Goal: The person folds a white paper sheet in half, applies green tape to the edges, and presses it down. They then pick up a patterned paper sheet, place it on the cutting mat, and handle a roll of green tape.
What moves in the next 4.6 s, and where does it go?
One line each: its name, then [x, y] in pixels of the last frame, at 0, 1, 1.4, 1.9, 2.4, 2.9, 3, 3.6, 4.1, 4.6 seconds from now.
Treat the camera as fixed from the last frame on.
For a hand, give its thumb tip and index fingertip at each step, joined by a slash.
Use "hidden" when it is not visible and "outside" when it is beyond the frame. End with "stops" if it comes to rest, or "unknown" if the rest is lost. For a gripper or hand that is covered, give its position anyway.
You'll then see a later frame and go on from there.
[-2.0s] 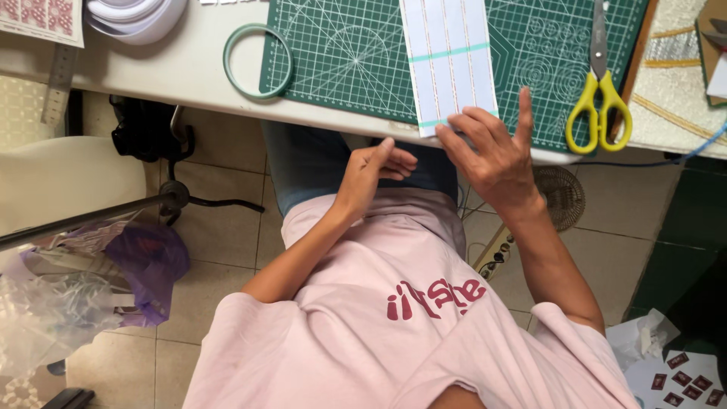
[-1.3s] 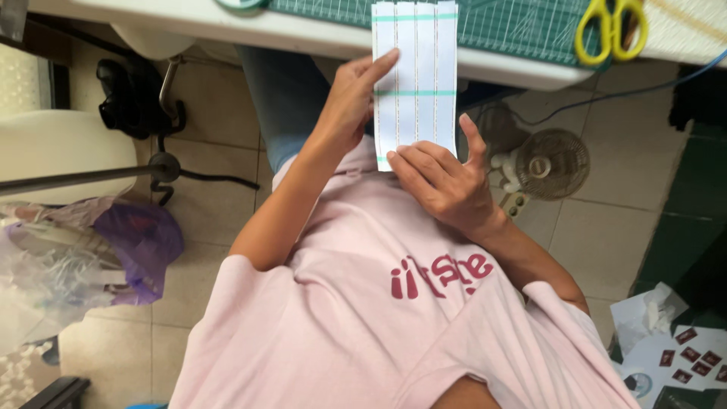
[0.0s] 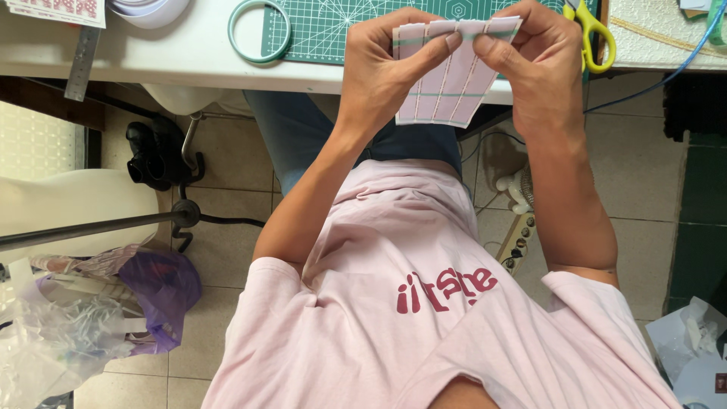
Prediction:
white paper sheet with green tape stripes: [448, 75] [441, 79] [434, 76] [441, 78] [451, 86] [445, 80] [444, 79] [442, 61] [445, 52] [442, 54]
left hand: [455, 39]/[455, 32] [448, 37]/[447, 41] [442, 35]/[440, 41] [448, 41]/[445, 46] [430, 36]/[438, 33] [428, 32]/[434, 33] [427, 30]/[433, 36] [418, 52]/[426, 44] [411, 44]/[423, 47] [418, 52]/[424, 50]
right hand: [480, 39]/[489, 32] [481, 51]/[485, 35] [496, 41]/[498, 34] [477, 46]/[482, 36] [490, 45]/[493, 42] [485, 40]/[484, 36] [486, 38]/[485, 32] [517, 27]/[503, 37] [471, 53]/[467, 40] [466, 56]/[465, 43]

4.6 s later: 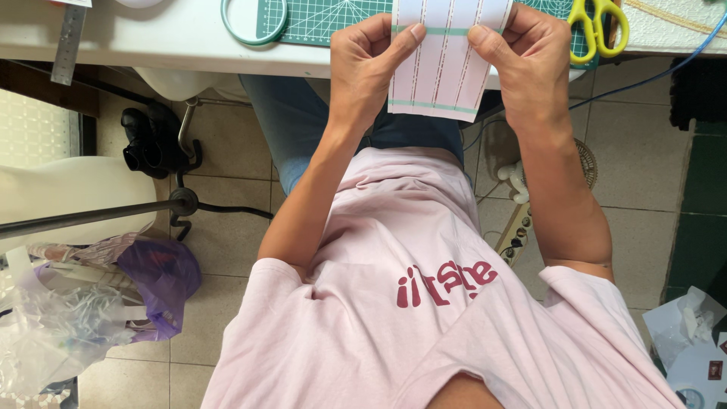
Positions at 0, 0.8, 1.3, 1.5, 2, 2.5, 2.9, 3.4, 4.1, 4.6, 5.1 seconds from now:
white paper sheet with green tape stripes: [446, 32] [438, 19] [431, 28] [433, 32] [431, 39] [430, 37] [431, 35] [430, 35] [424, 33] [418, 48] [429, 67]
left hand: [420, 30]/[427, 28] [404, 16]/[407, 20] [389, 15]/[401, 31] [392, 66]/[401, 78] [398, 84]/[407, 90] [397, 83]/[404, 94] [395, 78]/[406, 87] [411, 87]/[416, 93] [407, 85]/[410, 95] [388, 64]/[399, 78] [410, 79]/[417, 78]
right hand: [473, 34]/[471, 20] [501, 28]/[482, 33] [455, 70]/[456, 75] [455, 79]/[451, 82] [448, 77]/[444, 80] [450, 78]/[445, 82] [449, 77]/[443, 79] [449, 80]/[444, 82] [467, 82]/[467, 93] [454, 111]/[450, 116] [449, 77]/[440, 75]

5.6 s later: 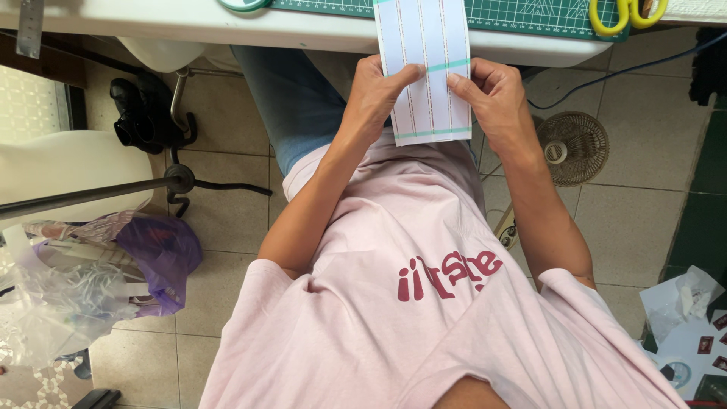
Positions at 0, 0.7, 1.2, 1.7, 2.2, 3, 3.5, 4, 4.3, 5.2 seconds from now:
white paper sheet with green tape stripes: [426, 66] [429, 72] [427, 74] [426, 76] [425, 75] [419, 69] [428, 60] [427, 62] [433, 75] [444, 80]
left hand: [420, 69]/[425, 64] [426, 83]/[428, 78] [422, 85]/[425, 85] [420, 87]/[424, 87] [419, 90]/[425, 86] [418, 82]/[421, 76] [397, 61]/[406, 70] [395, 62]/[404, 70] [404, 75]/[410, 85] [432, 49]/[425, 61]
right hand: [447, 75]/[441, 74] [441, 84]/[439, 77] [437, 86]/[436, 80] [436, 87]/[434, 79] [435, 86]/[433, 80] [446, 77]/[443, 74] [466, 60]/[457, 67] [468, 65]/[458, 69] [488, 46]/[464, 52] [488, 56]/[488, 55]

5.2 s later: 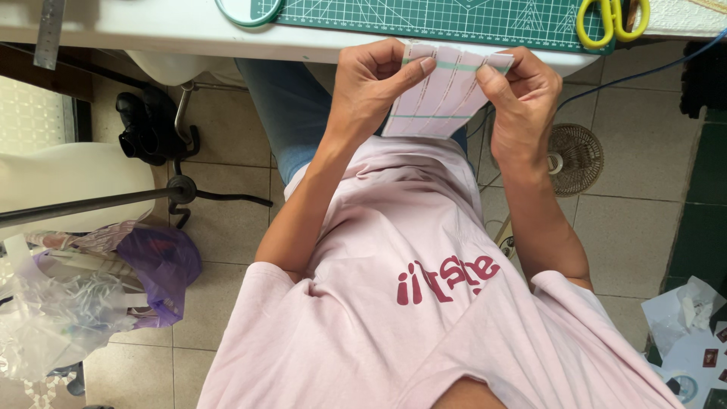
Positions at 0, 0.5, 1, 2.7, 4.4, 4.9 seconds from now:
left hand: [429, 64]/[422, 75] [430, 66]/[430, 72] [434, 72]/[437, 72] unknown
right hand: [483, 70]/[484, 69] [484, 72]/[486, 71] [463, 77]/[473, 68] [501, 82]/[493, 72] [437, 101]/[427, 94] [437, 101]/[427, 95]

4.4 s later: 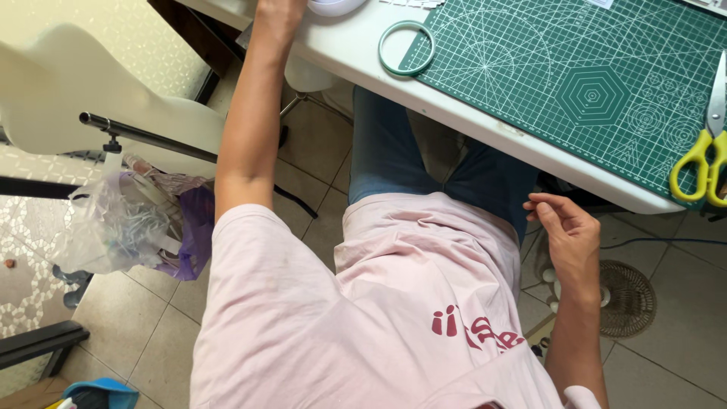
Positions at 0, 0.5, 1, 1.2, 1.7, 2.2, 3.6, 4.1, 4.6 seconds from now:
red and white patterned paper sheet: hidden hidden hidden [555, 74] [563, 85] [561, 87] [575, 87] stops
right hand: [537, 198]/[528, 188] [536, 198]/[528, 189] [538, 194]/[529, 186] [551, 192]/[548, 180] [563, 148]/[600, 118] [565, 151]/[594, 121] [576, 153]/[613, 130] [586, 149]/[604, 133] [570, 182]/[574, 172]

